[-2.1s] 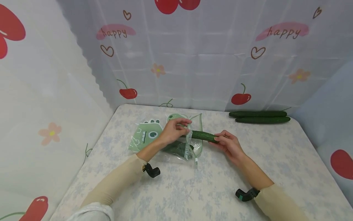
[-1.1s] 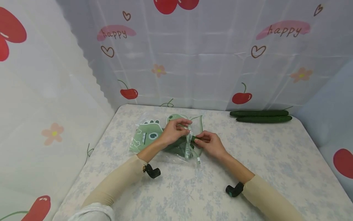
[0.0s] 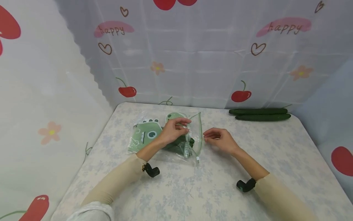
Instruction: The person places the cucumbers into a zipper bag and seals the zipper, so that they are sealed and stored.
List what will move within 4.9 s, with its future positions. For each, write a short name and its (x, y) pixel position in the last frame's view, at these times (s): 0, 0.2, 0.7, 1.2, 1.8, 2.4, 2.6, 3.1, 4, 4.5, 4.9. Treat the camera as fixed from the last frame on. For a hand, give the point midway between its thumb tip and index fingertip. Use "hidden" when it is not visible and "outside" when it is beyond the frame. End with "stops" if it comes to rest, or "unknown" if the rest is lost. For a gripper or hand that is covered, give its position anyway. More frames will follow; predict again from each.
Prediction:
green cucumber: (263, 118) (263, 118) (263, 118) (263, 118) (263, 117) (268, 119) (268, 121) (269, 125) (246, 128) (228, 131) (212, 129)
right hand: (206, 137) (217, 135) (247, 124) (276, 116) (287, 115) (294, 118) (297, 122) (302, 130) (281, 133) (262, 132) (245, 130)

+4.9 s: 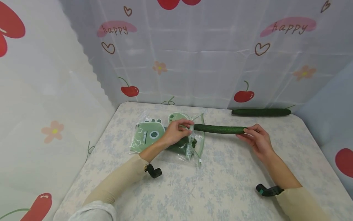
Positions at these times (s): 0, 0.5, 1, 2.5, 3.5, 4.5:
green cucumber: (216, 129) (198, 128) (187, 126) (174, 126) stops
right hand: (249, 130) (228, 128) (216, 125) (201, 129) (224, 127) (286, 111)

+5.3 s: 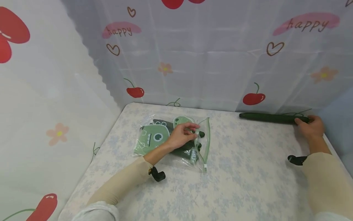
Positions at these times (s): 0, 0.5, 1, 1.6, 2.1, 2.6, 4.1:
green cucumber: (275, 118) (276, 121) (277, 122) (270, 125) (256, 130) (247, 130) (199, 129)
right hand: (305, 117) (305, 128) (303, 130) (308, 136) (295, 138) (284, 137) (231, 132)

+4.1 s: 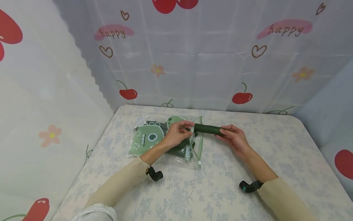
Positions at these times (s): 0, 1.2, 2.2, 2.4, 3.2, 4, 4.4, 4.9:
green cucumber: (192, 127) (174, 123) (168, 122) stops
left hand: (195, 130) (194, 129) (194, 129) (193, 129) (202, 133) (193, 162) (195, 162) (196, 158)
right hand: (222, 129) (200, 125) (199, 129) (199, 129) (208, 147) (202, 164) (201, 161) (201, 158)

